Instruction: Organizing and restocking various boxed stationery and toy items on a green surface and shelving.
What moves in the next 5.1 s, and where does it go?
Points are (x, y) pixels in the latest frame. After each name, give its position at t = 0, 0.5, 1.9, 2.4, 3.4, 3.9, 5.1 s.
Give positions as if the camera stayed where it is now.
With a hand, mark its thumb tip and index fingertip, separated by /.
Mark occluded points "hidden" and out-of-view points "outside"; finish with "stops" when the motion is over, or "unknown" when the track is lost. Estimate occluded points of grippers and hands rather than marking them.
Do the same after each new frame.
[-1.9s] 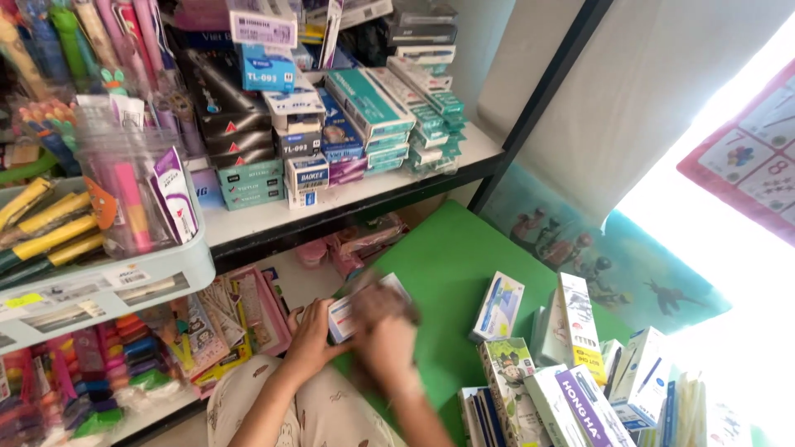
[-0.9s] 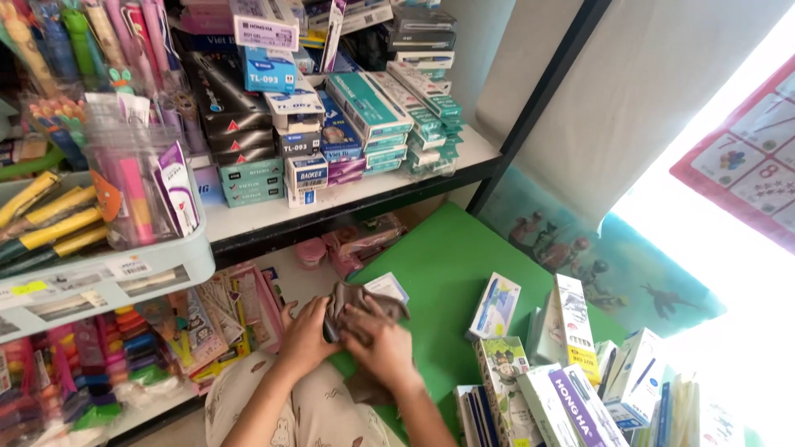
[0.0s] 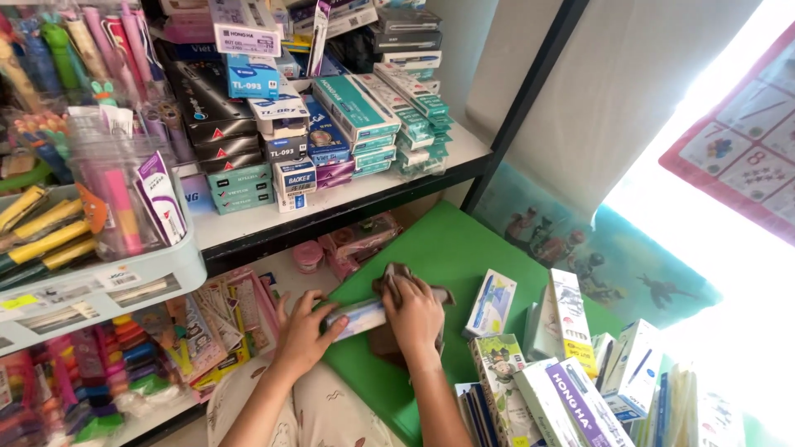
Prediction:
brown cleaning cloth: (402, 310) (372, 297) (346, 299) (410, 318) (410, 281) stops
white and blue TL-023 pen box: (358, 318) (343, 309) (323, 315) (319, 306) (327, 118) (329, 103) (326, 113)
white and blue TL-023 pen box: (492, 303) (492, 303) (492, 303) (492, 303) (492, 303) (492, 303) (460, 288)
left hand: (350, 326)/(335, 302) (344, 329)/(330, 296) (346, 317)/(333, 301) (319, 299)/(316, 283) (339, 169)/(335, 140) (328, 149)/(337, 115) (436, 275)/(441, 291)
right hand: (388, 289)/(395, 278) (357, 292)/(351, 283) (367, 270)/(360, 269) (403, 286)/(415, 271) (360, 122)/(360, 130) (379, 145)/(371, 116) (463, 296)/(489, 290)

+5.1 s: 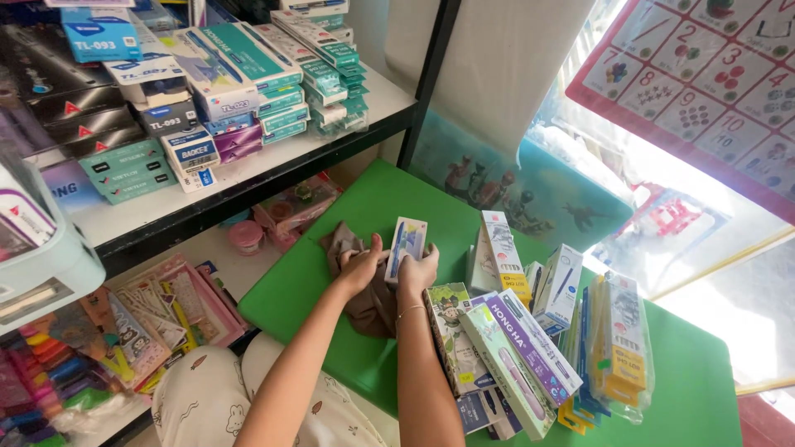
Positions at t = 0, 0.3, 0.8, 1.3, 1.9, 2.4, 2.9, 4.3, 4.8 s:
brown cleaning cloth: (360, 288) (360, 288) (326, 271) (278, 285) (258, 304) (299, 293) (285, 315) (329, 275) (284, 289)
white and blue TL-023 pen box: (406, 250) (385, 231) (287, 291) (290, 315) (316, 283) (303, 294) (309, 293) (306, 299) (321, 288)
left hand: (379, 241)/(390, 255) (371, 270)/(361, 236) (298, 336)/(258, 291) (303, 346)/(272, 296) (302, 332)/(258, 291) (305, 333)/(250, 289) (304, 333)/(257, 289) (279, 296)/(279, 287) (293, 318)/(282, 295)
right hand: (411, 256)/(436, 246) (399, 242)/(413, 223) (321, 284)/(327, 241) (285, 297)/(294, 293) (266, 320)/(267, 293) (287, 312)/(294, 303) (283, 324)/(295, 322) (330, 247)/(339, 245) (277, 281)/(290, 274)

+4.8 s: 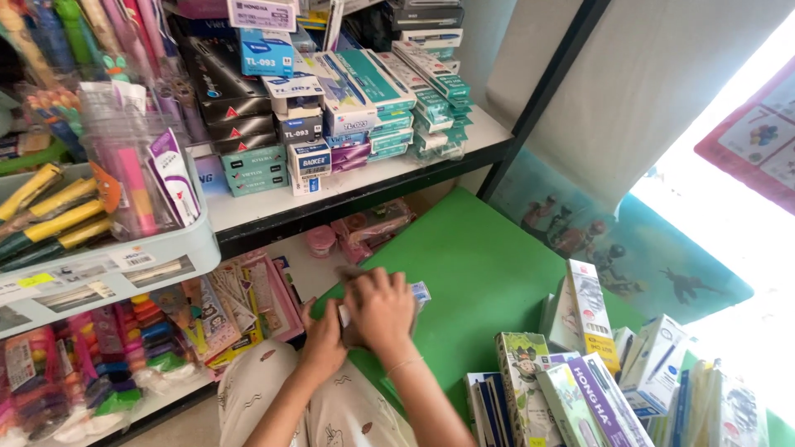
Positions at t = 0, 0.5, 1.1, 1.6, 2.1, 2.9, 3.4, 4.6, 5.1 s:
brown cleaning cloth: (360, 298) (344, 295) (411, 303) (351, 299) (349, 306) (404, 282) (386, 262) (465, 319) (478, 307)
white and blue TL-023 pen box: (385, 303) (398, 303) (367, 302) (383, 290) (379, 290) (360, 299) (358, 298) (373, 285) (416, 136)
left hand: (353, 326)/(348, 302) (360, 330)/(352, 302) (349, 305)/(328, 289) (350, 331)/(331, 287) (345, 331)/(332, 289) (362, 343)/(333, 287) (364, 322)/(345, 288) (360, 305)/(341, 293) (412, 200)/(387, 179)
right hand: (349, 288)/(362, 284) (323, 303)/(335, 296) (420, 269)/(428, 270) (334, 319)/(339, 306) (331, 328)/(334, 311) (387, 280)/(394, 281) (379, 257)/(385, 255) (416, 294)/(430, 275) (437, 171)/(447, 144)

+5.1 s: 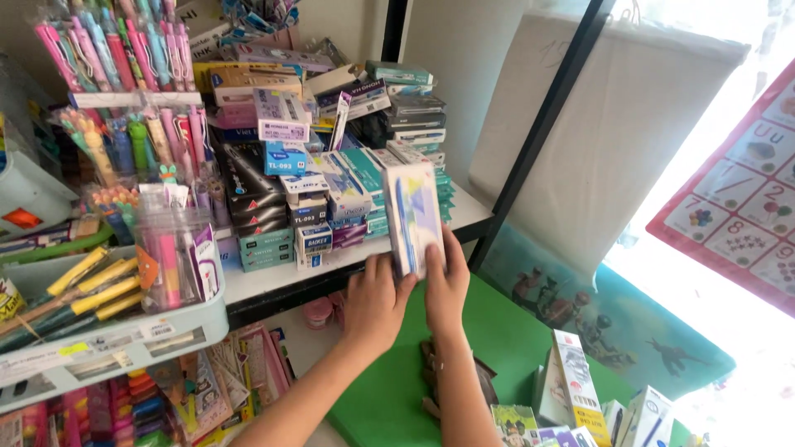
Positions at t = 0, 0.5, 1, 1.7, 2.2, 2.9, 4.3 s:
white and blue TL-023 pen box: (414, 219) (355, 162) (350, 156) (350, 166) stops
purple and white Hong Ha pen box: (574, 438) (574, 438) (574, 438) (574, 438) (574, 438) (574, 438) outside
left hand: (411, 273)/(389, 255) (353, 196)/(356, 174) (357, 197)/(348, 170) (331, 221)/(319, 191) (311, 241)/(310, 187) (412, 269)/(399, 239) outside/(532, 441)
right hand: (432, 248)/(440, 225) (387, 163)/(383, 159) (381, 151)/(369, 155) (386, 174)/(380, 168) (327, 270)/(322, 245) (439, 286)/(442, 269) outside/(639, 421)

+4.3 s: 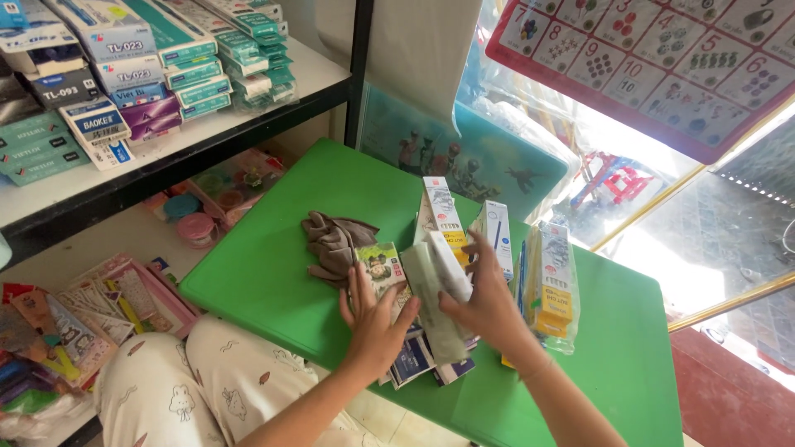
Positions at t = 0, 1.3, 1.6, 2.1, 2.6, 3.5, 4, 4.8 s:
brown cleaning cloth: (338, 243) (338, 243) (348, 240) (287, 217) (292, 242) (301, 236) (297, 236) (275, 261)
purple and white Hong Ha pen box: (450, 267) (274, 242) (258, 279) (251, 273) (248, 280) (248, 281) (244, 281) (262, 240)
left hand: (413, 297)/(401, 278) (272, 254)/(260, 227) (247, 278)/(243, 263) (277, 317)/(210, 269) (268, 316)/(204, 257) (261, 312)/(200, 255) (261, 316)/(197, 256) (258, 316)/(210, 260)
right hand: (442, 296)/(474, 229) (302, 209)/(310, 185) (294, 233)/(317, 198) (288, 204)/(299, 187) (267, 255)/(266, 240) (272, 257)/(268, 243) (272, 255)/(270, 241) (255, 300)/(246, 286)

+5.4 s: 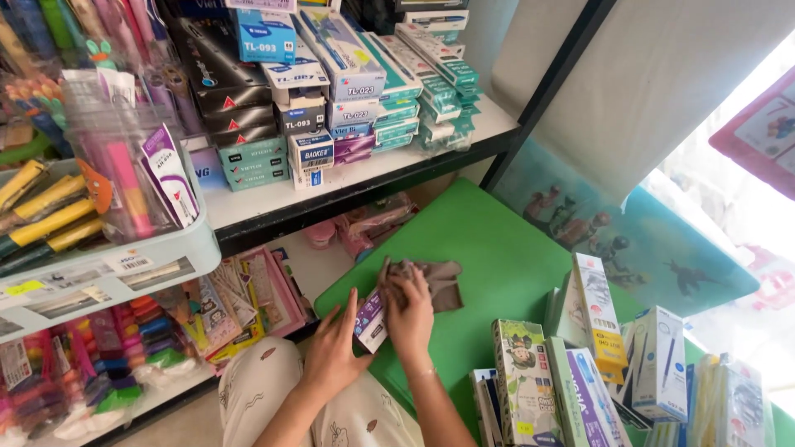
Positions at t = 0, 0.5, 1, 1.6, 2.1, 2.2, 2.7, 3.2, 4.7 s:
brown cleaning cloth: (425, 283) (434, 285) (442, 283) (443, 302) (412, 288) (430, 272) (430, 267) (438, 270) (447, 308)
purple and white Hong Ha pen box: (371, 319) (382, 322) (387, 320) (407, 304) (380, 314) (374, 316) (377, 310) (380, 312) (376, 328)
left hand: (371, 358)/(353, 290) (373, 357)/(365, 295) (374, 361)/(369, 299) (382, 349)/(386, 297) (373, 332)/(357, 298) (378, 330)/(365, 304) (377, 327)/(363, 310) (377, 329)/(363, 311) (377, 360)/(347, 295)
right hand: (389, 297)/(390, 282) (401, 291)/(404, 277) (410, 289)/(412, 274) (441, 294)/(451, 283) (364, 312)/(373, 306) (395, 295)/(405, 294) (395, 281)/(404, 286) (399, 279)/(410, 282) (396, 308)/(391, 295)

